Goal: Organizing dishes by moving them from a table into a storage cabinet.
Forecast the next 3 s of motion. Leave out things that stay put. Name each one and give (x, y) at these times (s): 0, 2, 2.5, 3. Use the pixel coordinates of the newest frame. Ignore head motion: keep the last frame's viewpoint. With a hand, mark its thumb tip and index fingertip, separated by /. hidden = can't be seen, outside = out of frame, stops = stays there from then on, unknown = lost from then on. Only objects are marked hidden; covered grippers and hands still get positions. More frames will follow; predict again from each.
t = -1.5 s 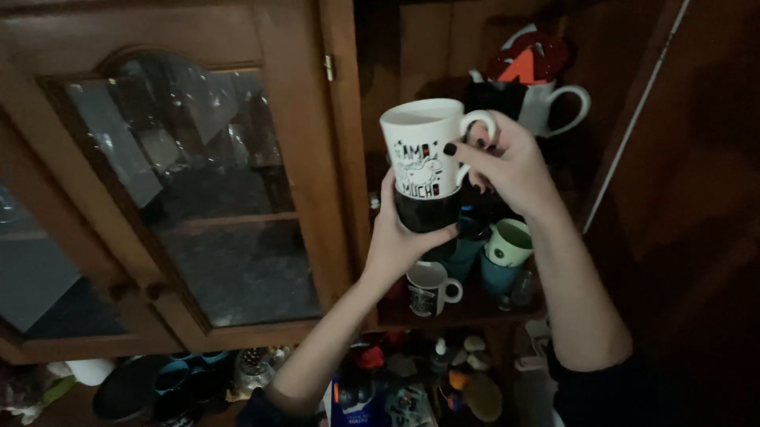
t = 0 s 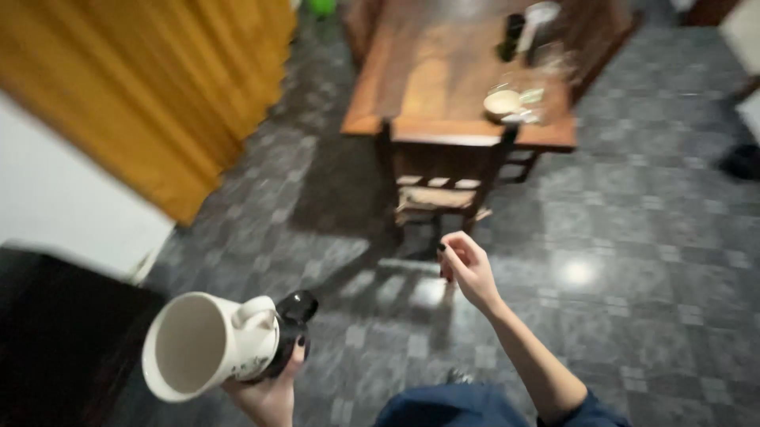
translucent plastic cup: (537, 26) (542, 4) outside outside
right hand: (446, 253)/(442, 252) (528, 28)/(542, 3) outside outside

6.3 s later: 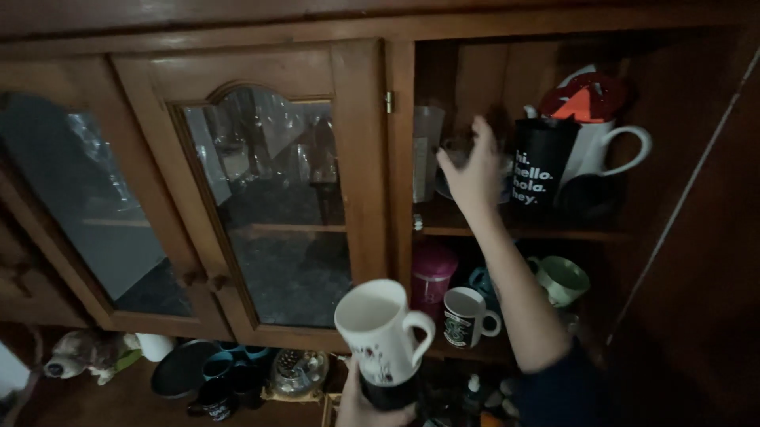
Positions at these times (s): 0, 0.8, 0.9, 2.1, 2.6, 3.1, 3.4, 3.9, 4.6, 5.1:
stacked white and black mugs: (382, 344) (473, 175) (473, 168) (443, 159) (444, 158) (447, 161) (447, 161) hidden hidden hidden
solid wooden cabinet door: (707, 285) (707, 285) (707, 285) (707, 285) (707, 285) (707, 285) (707, 285) outside (544, 382) (490, 277)
left hand: (417, 402)/(379, 338) (495, 234)/(458, 167) (495, 226)/(441, 152) (463, 261)/(463, 215) (455, 255)/(459, 217) (464, 291)/(465, 248) (503, 384)/(514, 361) outside outside (414, 365)/(438, 337)
right hand: (441, 155)/(473, 123) (528, 202)/(526, 219) (526, 195)/(521, 207) (488, 178)/(484, 183) (484, 184)/(488, 174) (501, 239)/(518, 216) outside outside outside/(502, 409) (434, 309)/(436, 297)

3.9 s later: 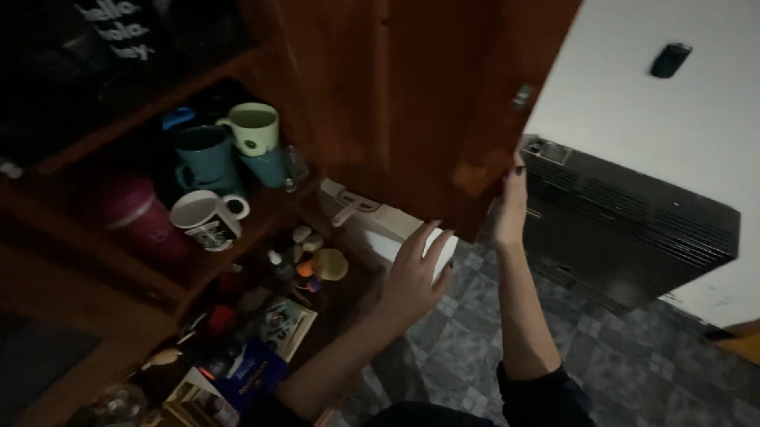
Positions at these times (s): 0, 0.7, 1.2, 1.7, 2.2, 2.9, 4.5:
solid wooden cabinet door: (427, 107) (216, 232) (141, 171) (117, 198) (70, 382) stops
glass-paned cabinet door: (53, 362) (53, 362) (53, 362) (53, 362) (53, 362) hidden outside
left hand: (450, 266)/(452, 234) (313, 330)/(297, 300) (201, 304)/(197, 263) (205, 291)/(201, 256) (238, 391)/(230, 374) outside outside
right hand: (515, 171)/(510, 147) (291, 284)/(276, 266) (155, 247)/(145, 234) (153, 238)/(148, 227) (269, 276)/(265, 251) outside outside

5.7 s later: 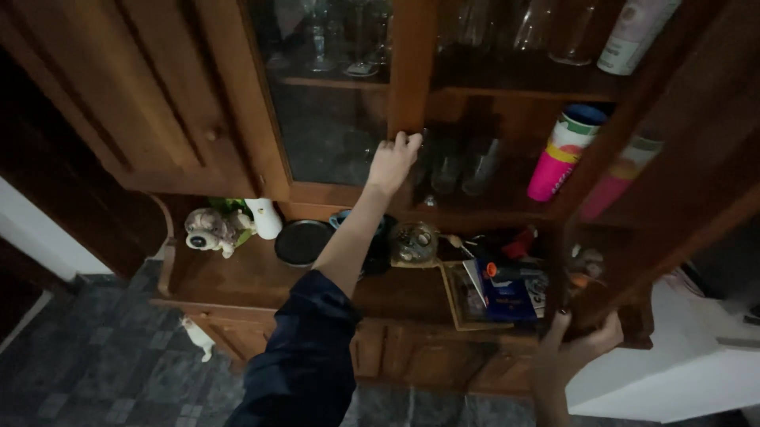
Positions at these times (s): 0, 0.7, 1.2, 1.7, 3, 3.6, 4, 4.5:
glass-paned cabinet door: (665, 166) (707, 232) (718, 248) (693, 286) stops
glass-paned cabinet door: (332, 95) (191, 186) (200, 221) stops
left hand: (409, 150)/(407, 143) (238, 306)/(214, 297) unknown
right hand: (568, 312)/(613, 307) (621, 363)/(663, 362) (641, 364)/(678, 355) outside unknown

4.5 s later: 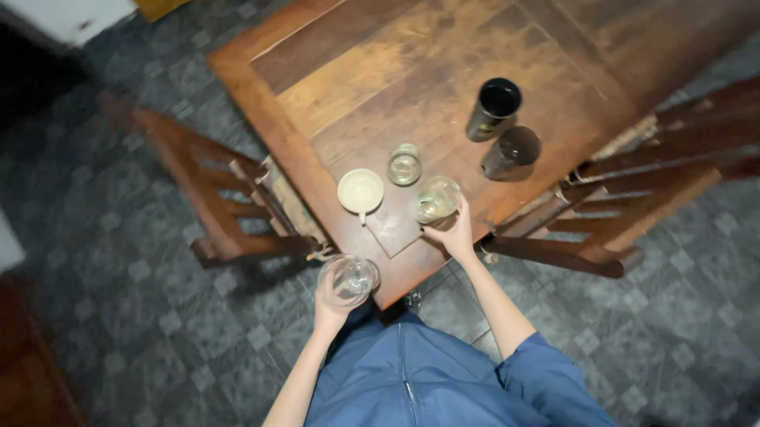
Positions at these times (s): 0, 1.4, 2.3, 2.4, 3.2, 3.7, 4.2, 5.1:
tall clear flared glass: (349, 282) outside outside outside outside outside outside outside
tall yellowish beer glass: (437, 203) (182, 391) outside outside outside outside outside outside
left hand: (368, 293)/(345, 260) outside outside outside outside outside outside outside
right hand: (423, 228)/(456, 191) (200, 415)/(180, 372) outside outside outside outside outside outside

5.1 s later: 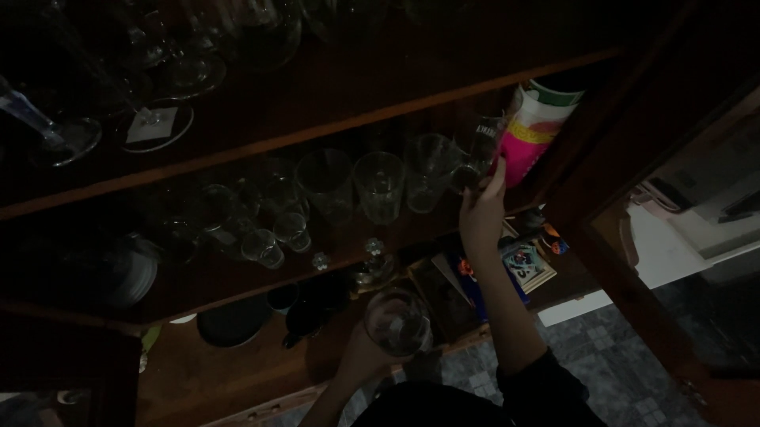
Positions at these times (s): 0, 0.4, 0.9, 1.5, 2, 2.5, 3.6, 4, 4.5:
tall clear flared glass: (398, 323) (400, 320) (401, 312) (422, 283) (477, 223) (509, 188) (484, 144) (476, 147) (468, 148)
tall yellowish beer glass: (477, 148) (474, 141) (461, 129) (448, 127) (441, 131) stops
left hand: (414, 349)/(399, 302) (417, 350)/(403, 299) (417, 342)/(403, 292) (435, 320)/(426, 267) (484, 271)/(472, 213) (454, 264)/(447, 225) (422, 275)/(422, 253) (421, 278)/(420, 255) (424, 284)/(423, 266)
right hand: (469, 188)/(503, 158) (466, 175)/(477, 165) (463, 167)/(470, 153) (450, 163)/(456, 144) (474, 283)/(484, 230) (474, 221)/(507, 181) (451, 185)/(478, 152) (447, 188)/(476, 154) (444, 189)/(471, 154)

